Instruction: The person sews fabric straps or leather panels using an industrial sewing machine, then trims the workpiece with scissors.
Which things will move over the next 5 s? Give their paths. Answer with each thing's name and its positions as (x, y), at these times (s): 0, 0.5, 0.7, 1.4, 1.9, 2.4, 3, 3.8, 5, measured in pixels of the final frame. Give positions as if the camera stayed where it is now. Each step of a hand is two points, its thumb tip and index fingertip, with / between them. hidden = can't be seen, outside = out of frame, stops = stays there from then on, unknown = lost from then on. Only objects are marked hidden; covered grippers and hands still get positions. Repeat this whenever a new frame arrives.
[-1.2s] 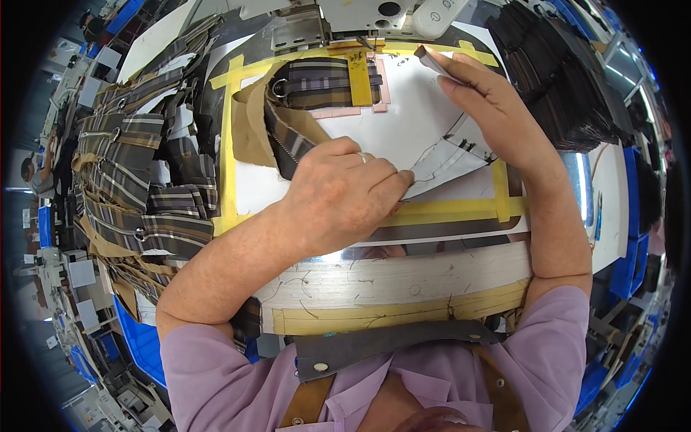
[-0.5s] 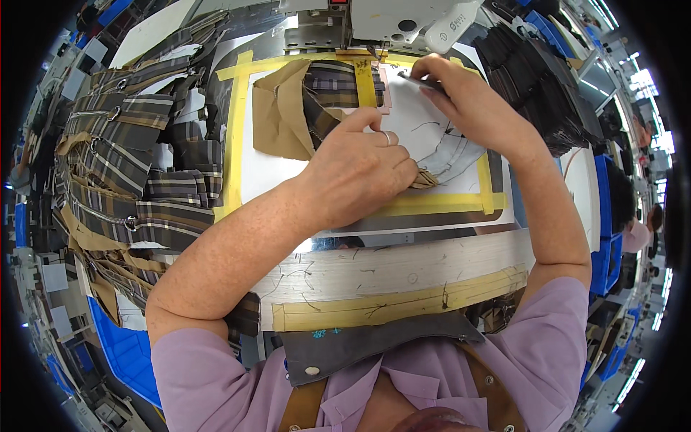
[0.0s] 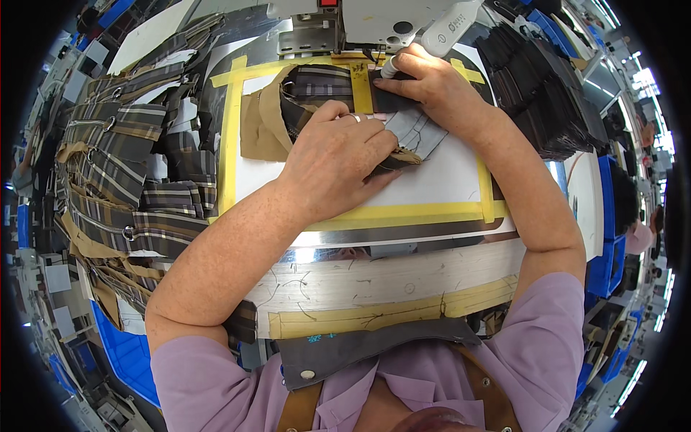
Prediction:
plaid fabric loop with tan lining and dark leather end panel: (329, 95) (333, 90) (328, 90) (321, 88) (329, 94) (328, 96) (331, 86) (330, 58) (340, 89)
left hand: (388, 173)/(389, 148) (386, 170)/(375, 115) (387, 169)/(379, 111) (387, 168)/(377, 105) (383, 176)/(390, 118) (383, 175)/(394, 119) (390, 164)/(393, 114) (380, 123)/(385, 83) (379, 152)/(338, 127)
right hand: (412, 92)/(377, 82) (401, 96)/(378, 82) (412, 98)/(384, 82) (402, 100)/(380, 90) (403, 99)/(380, 88) (402, 100)/(381, 89) (404, 89)/(382, 81) (396, 53)/(382, 48) (408, 85)/(383, 69)

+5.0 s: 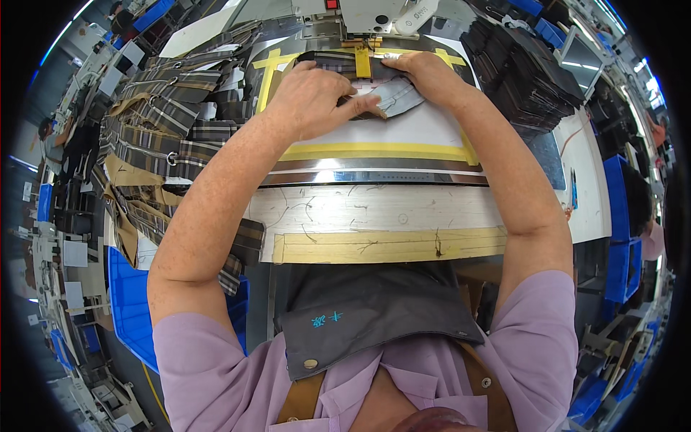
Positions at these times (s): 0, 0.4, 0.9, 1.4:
plaid fabric loop with tan lining and dark leather end panel: (348, 71) (373, 174) (399, 212) (406, 210)
left hand: (373, 106)/(346, 98) (348, 127)/(347, 104) (374, 149)/(381, 150) (368, 147)/(379, 154)
right hand: (403, 71)/(382, 60) (420, 106)/(408, 96) (425, 117)/(458, 123) (421, 121)/(452, 127)

